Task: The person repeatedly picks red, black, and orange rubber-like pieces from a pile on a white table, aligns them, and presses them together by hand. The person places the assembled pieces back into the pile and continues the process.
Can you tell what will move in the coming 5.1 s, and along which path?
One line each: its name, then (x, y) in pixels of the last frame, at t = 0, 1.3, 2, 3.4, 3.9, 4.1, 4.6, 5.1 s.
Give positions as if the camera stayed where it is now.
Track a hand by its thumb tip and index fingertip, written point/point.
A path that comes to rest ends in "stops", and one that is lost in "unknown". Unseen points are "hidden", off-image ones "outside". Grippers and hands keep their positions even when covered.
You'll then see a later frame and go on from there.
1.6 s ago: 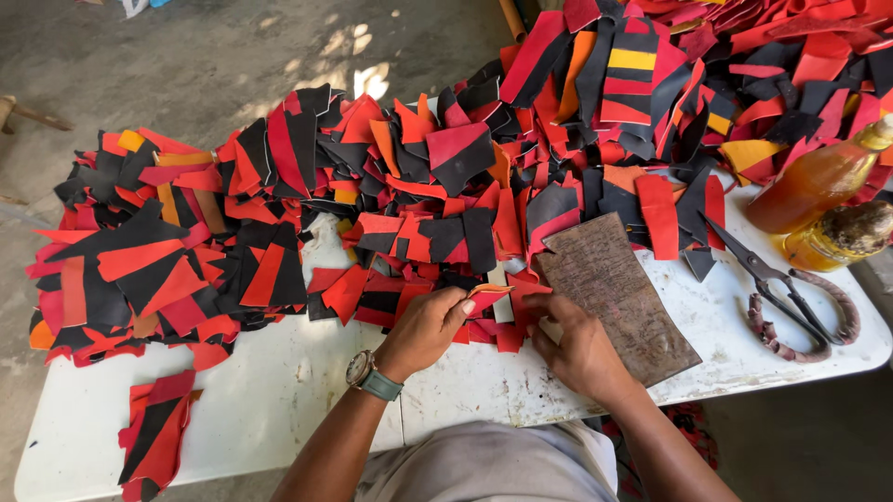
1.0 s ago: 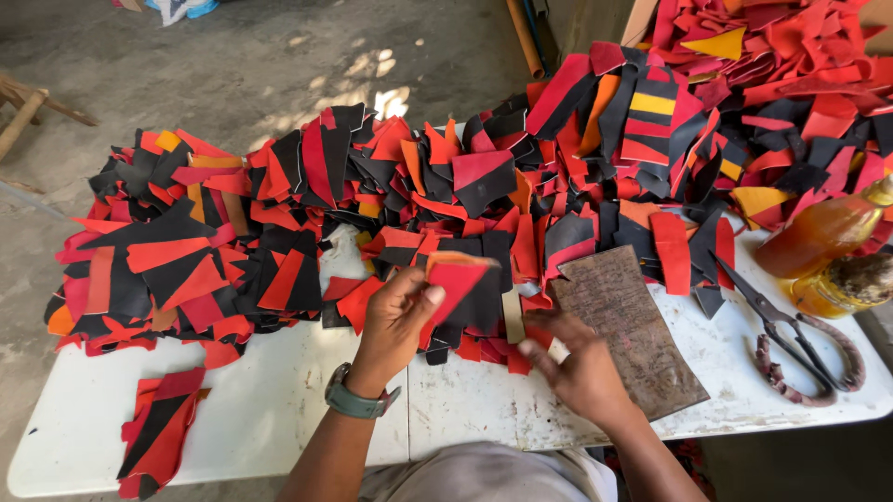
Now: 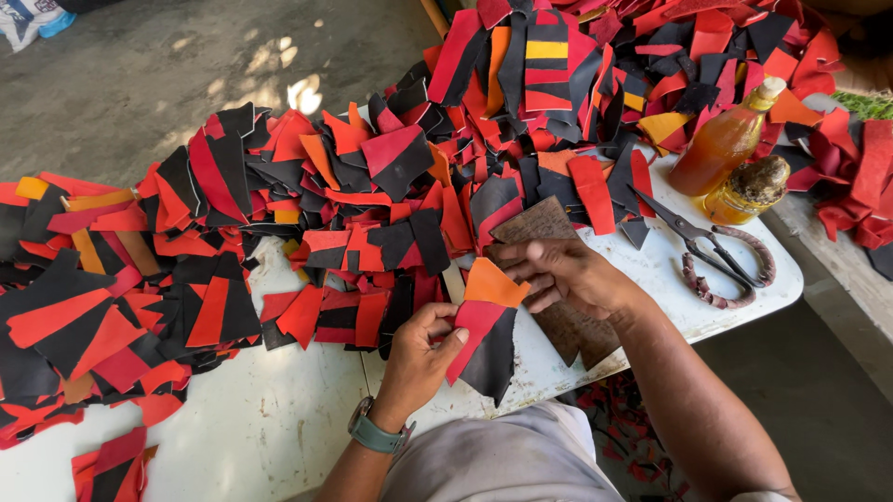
red and black rubber patch: (483, 346) (500, 348) (556, 303) (458, 265) (448, 272) (440, 271) stops
small orange rubber piece: (494, 284) (504, 285) (591, 265) (533, 257) (525, 268) (527, 288) (512, 278) (510, 284)
left hand: (466, 330)/(463, 313) (455, 318)/(478, 316) (512, 256)/(510, 248) (488, 334)/(476, 256) (488, 294)/(483, 279) (479, 290)/(470, 266) (472, 293)/(466, 268) (472, 315)/(467, 281)
right hand: (529, 254)/(503, 256) (508, 296)/(517, 292) (592, 278)/(610, 268) (531, 262)/(523, 246) (521, 296)/(510, 260) (511, 293)/(518, 276) (497, 297)/(495, 267) (494, 321)/(491, 287)

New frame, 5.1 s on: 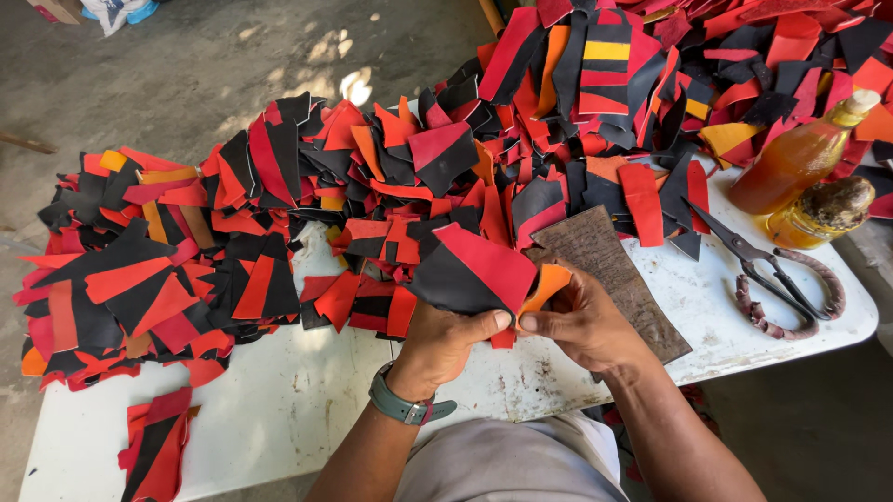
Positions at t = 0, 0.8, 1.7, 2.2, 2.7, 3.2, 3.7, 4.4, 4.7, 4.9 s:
red and black rubber patch: (472, 273) (442, 275) (444, 279) (436, 277) (437, 288) (434, 283) (438, 290) (476, 336) (485, 329) (486, 330)
small orange rubber piece: (546, 289) (528, 291) (520, 288) (513, 287) (513, 284) (511, 282) (512, 284) (529, 319) (525, 311) (526, 312)
left hand: (504, 317)/(502, 282) (474, 288)/(460, 260) (483, 294)/(481, 277) (477, 289)/(469, 271) (478, 292)/(471, 279) (475, 290)/(468, 273) (477, 295)/(475, 284) (483, 330)/(490, 305) (496, 308)/(494, 298) (495, 309)/(491, 303)
right hand: (526, 325)/(525, 290) (513, 295)/(515, 271) (503, 298)/(501, 275) (502, 296)/(507, 276) (495, 293)/(503, 271) (500, 285)/(511, 277) (500, 287)/(509, 278) (523, 316)/(516, 307) (519, 307)/(516, 297) (519, 306)/(517, 296)

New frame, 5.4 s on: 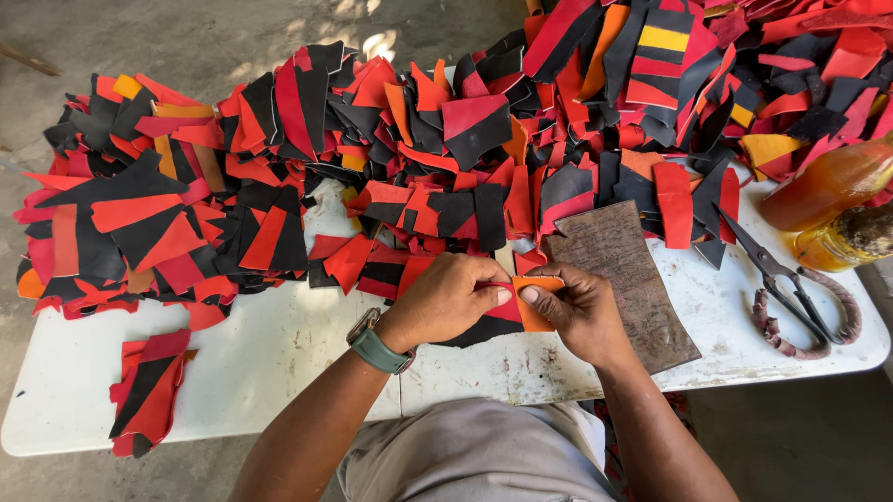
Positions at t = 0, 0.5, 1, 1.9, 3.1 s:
red and black rubber patch: (491, 319) (480, 327) (483, 307) (456, 237) (469, 259)
small orange rubber piece: (536, 300) (513, 280) (507, 276) (527, 268) (517, 280)
left hand: (509, 295)/(502, 290) (498, 290)/(493, 286) (479, 281)/(475, 272) (490, 258)/(487, 247) (514, 266)/(507, 258)
right hand: (528, 291)/(525, 286) (511, 292)/(510, 280) (496, 272)/(494, 267) (515, 272)/(511, 265) (521, 271)/(518, 279)

